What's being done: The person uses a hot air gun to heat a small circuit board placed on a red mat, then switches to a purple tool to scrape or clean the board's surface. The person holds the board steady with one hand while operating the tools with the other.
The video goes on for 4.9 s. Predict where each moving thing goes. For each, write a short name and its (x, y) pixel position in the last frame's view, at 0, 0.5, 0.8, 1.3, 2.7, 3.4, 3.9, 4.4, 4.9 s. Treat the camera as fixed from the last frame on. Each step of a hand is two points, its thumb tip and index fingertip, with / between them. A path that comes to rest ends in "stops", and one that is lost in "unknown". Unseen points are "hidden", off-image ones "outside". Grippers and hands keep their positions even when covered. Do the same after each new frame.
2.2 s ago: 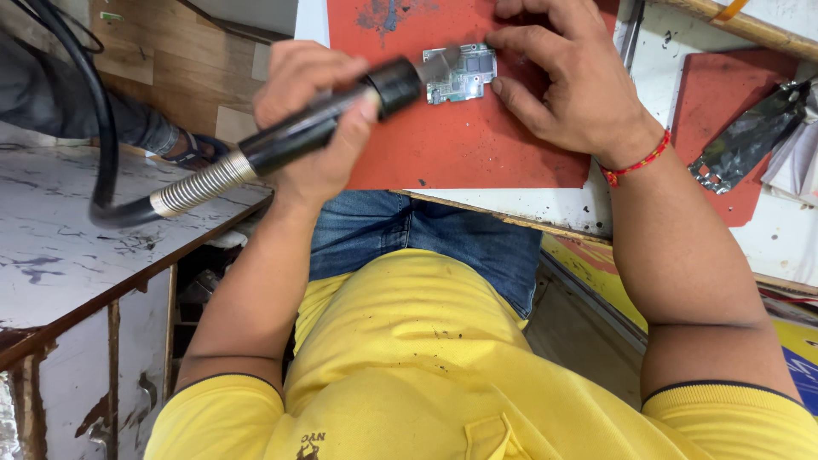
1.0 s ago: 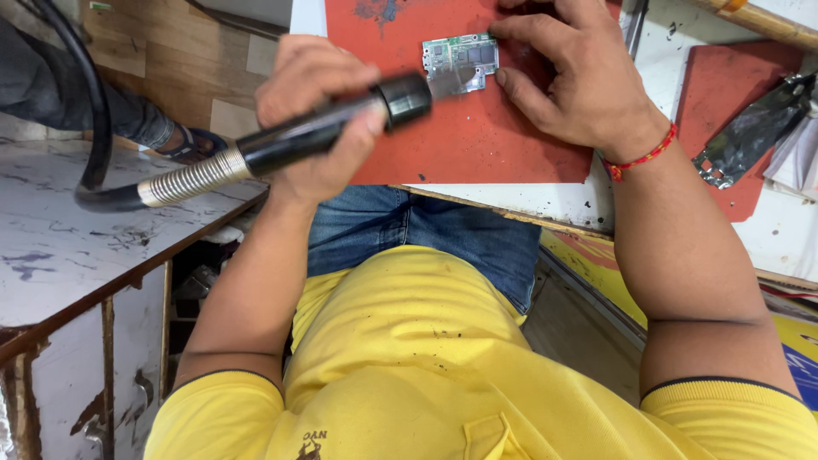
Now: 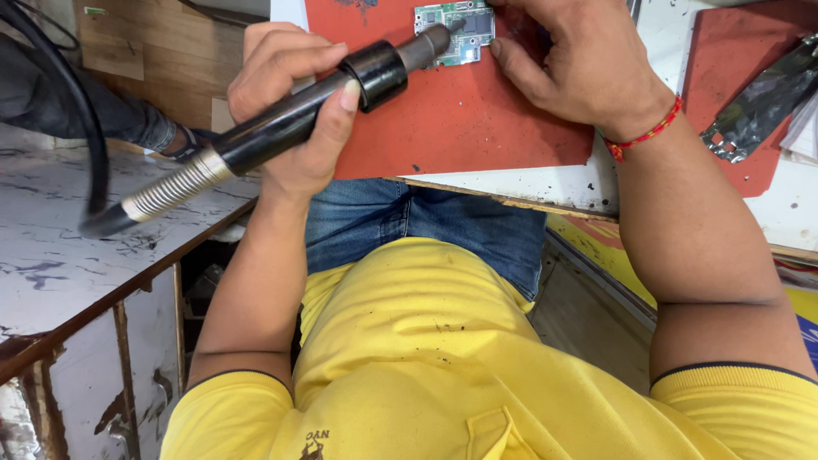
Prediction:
black hot air gun: (291, 123) (297, 128) (300, 135) (279, 119) (278, 132) (286, 121) (282, 125) (281, 127) (287, 140)
small green circuit board: (455, 32) (444, 49) (442, 52) (445, 44) (449, 46) (453, 47) (451, 58) (446, 52) (447, 51)
left hand: (356, 93)/(340, 59) (364, 108)/(350, 70) (369, 107)/(353, 70) (342, 81)/(322, 52) (354, 115)/(347, 82) (357, 95)/(340, 61) (357, 92)/(341, 55) (356, 103)/(338, 64) (364, 117)/(351, 78)
right hand: (508, 45)/(506, 18) (500, 67)/(490, 24) (494, 66)/(488, 25) (497, 58)/(488, 12) (494, 59)/(488, 15) (500, 57)/(488, 16) (502, 70)/(490, 25) (495, 62)/(486, 18) (497, 62)/(485, 19)

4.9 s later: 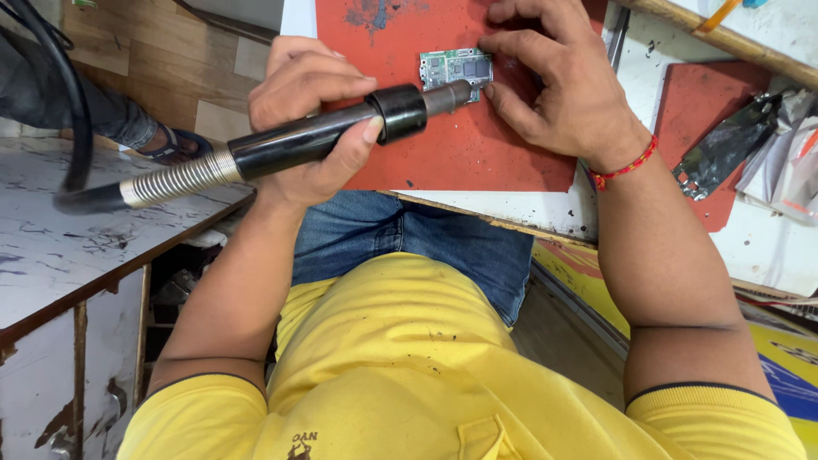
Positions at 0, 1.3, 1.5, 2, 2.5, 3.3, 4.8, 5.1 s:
black hot air gun: (302, 142) (310, 123) (311, 117) (309, 123) (315, 134) (320, 124) (317, 137) (319, 122)
left hand: (379, 127)/(368, 90) (384, 107)/(369, 75) (377, 94)/(365, 61) (380, 114)/(371, 81) (387, 128)/(379, 91) (388, 100)/(370, 69) (385, 126)/(375, 91) (385, 99)/(371, 69)

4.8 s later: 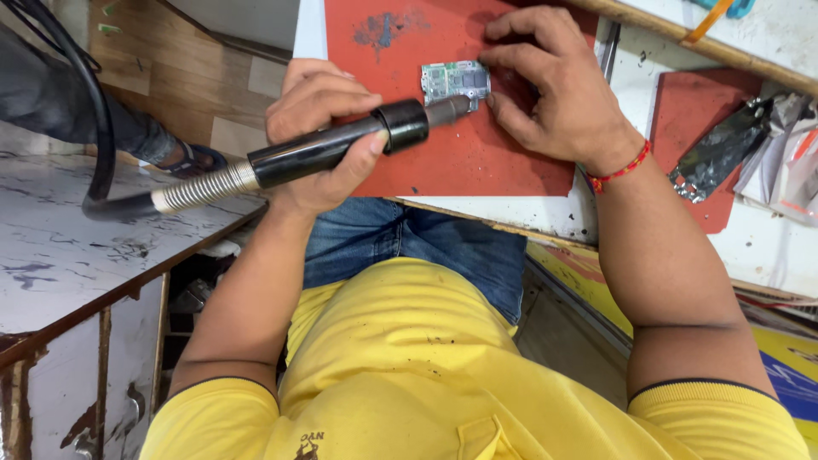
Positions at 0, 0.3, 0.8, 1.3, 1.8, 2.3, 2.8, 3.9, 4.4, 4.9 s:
black hot air gun: (316, 151) (318, 136) (305, 133) (311, 142) (312, 145) (318, 154) (328, 157) (324, 150) (320, 151) (323, 145)
small green circuit board: (455, 84) (462, 97) (461, 89) (463, 90) (467, 78) (471, 79) (463, 79) (460, 86) stops
left hand: (381, 139)/(371, 106) (380, 113)/(366, 84) (366, 109)/(354, 81) (371, 122)/(361, 93) (378, 134)/(371, 104) (379, 139)/(369, 106) (390, 145)/(379, 111) (390, 143)/(381, 107) (383, 129)/(367, 98) (385, 125)/(370, 93)
right hand: (498, 96)/(494, 65) (503, 102)/(492, 65) (501, 96)/(495, 67) (502, 102)/(496, 64) (487, 115)/(490, 57) (501, 109)/(498, 60) stops

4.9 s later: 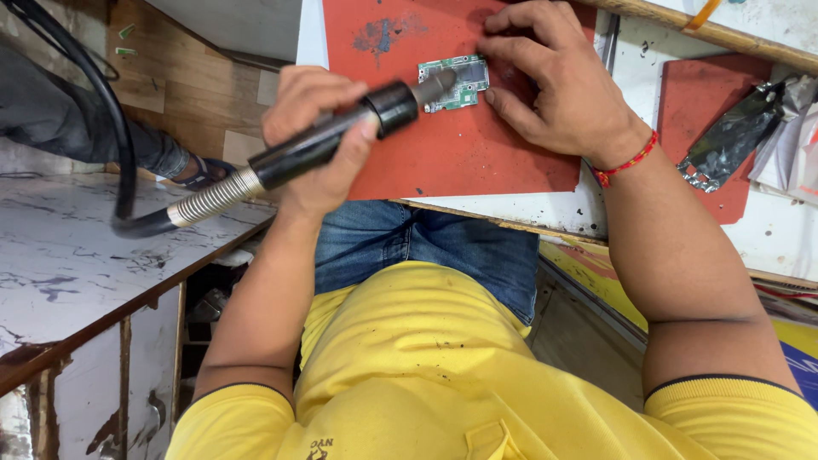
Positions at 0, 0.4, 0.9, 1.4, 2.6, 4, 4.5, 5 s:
black hot air gun: (314, 147) (318, 156) (314, 144) (291, 146) (313, 154) (315, 154) (314, 169) (312, 168)
small green circuit board: (454, 83) (452, 76) (454, 80) (463, 81) (472, 80) (457, 81) stops
left hand: (375, 123)/(358, 92) (381, 140)/(373, 108) (375, 123)/(357, 91) (338, 105)/(325, 85) (355, 134)/(347, 104) (377, 139)/(366, 104) (379, 155)/(370, 121) (372, 148)/(363, 115)

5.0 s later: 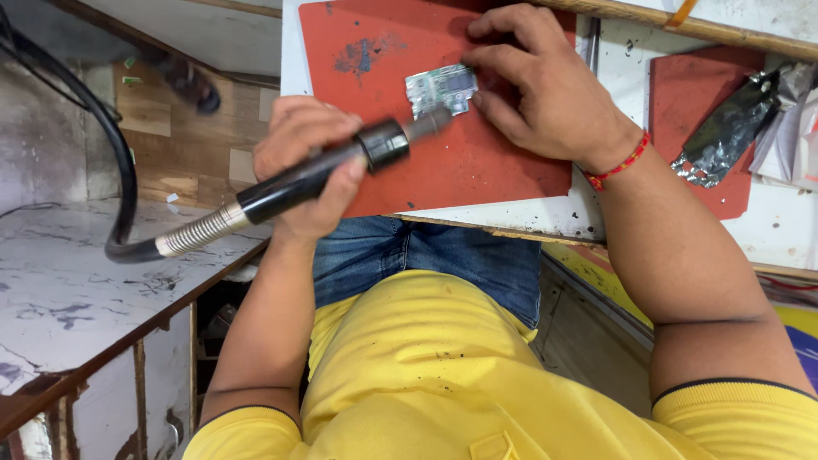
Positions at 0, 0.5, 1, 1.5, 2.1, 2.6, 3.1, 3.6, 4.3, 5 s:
black hot air gun: (303, 181) (294, 173) (289, 164) (293, 170) (303, 170) (295, 161) (294, 159) (290, 161) (292, 161) (284, 157)
small green circuit board: (441, 91) (450, 89) (454, 87) (454, 85) (439, 79) (435, 96) (445, 80) (443, 88) (448, 82) (457, 76)
left hand: (361, 160)/(351, 127) (355, 144)/(340, 117) (340, 145)/(330, 116) (346, 143)/(333, 117) (364, 148)/(346, 115) (344, 134)/(328, 108) (352, 132)/(334, 105) (352, 134)/(337, 109) (355, 138)/(339, 110) (335, 124)/(320, 102)
right hand: (483, 97)/(473, 62) (474, 114)/(470, 66) (485, 107)/(472, 58) (481, 110)/(475, 59) (475, 95)/(468, 45) (476, 113)/(466, 65) (481, 91)/(473, 48) (483, 95)/(470, 58) (479, 111)/(470, 48) (480, 102)/(475, 50)

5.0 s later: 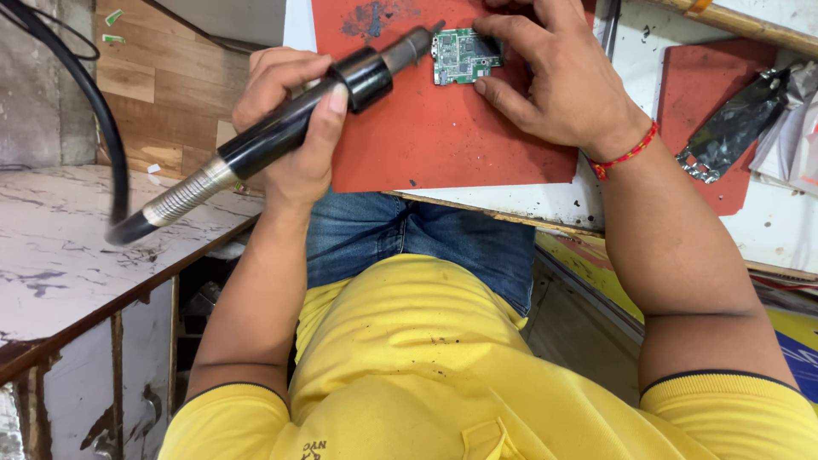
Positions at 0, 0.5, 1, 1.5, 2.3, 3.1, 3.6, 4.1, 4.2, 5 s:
black hot air gun: (284, 130) (289, 132) (288, 138) (297, 145) (303, 139) (366, 135) outside outside outside hidden
small green circuit board: (467, 56) (466, 58) (454, 53) (452, 54) (448, 64) (451, 86) stops
left hand: (339, 97)/(324, 75) (347, 105)/(333, 83) (357, 113)/(344, 86) (368, 130)/(354, 94) (369, 122)/(351, 86) (403, 149)/(379, 77) unknown
right hand: (488, 86)/(486, 31) (494, 87)/(486, 33) (485, 86)/(481, 29) (493, 76)/(487, 28) (490, 77)/(483, 34) (448, 130)/(442, 58) (481, 92)/outside (480, 109)/(529, 5) (484, 105)/outside (619, 71)/(631, 59)

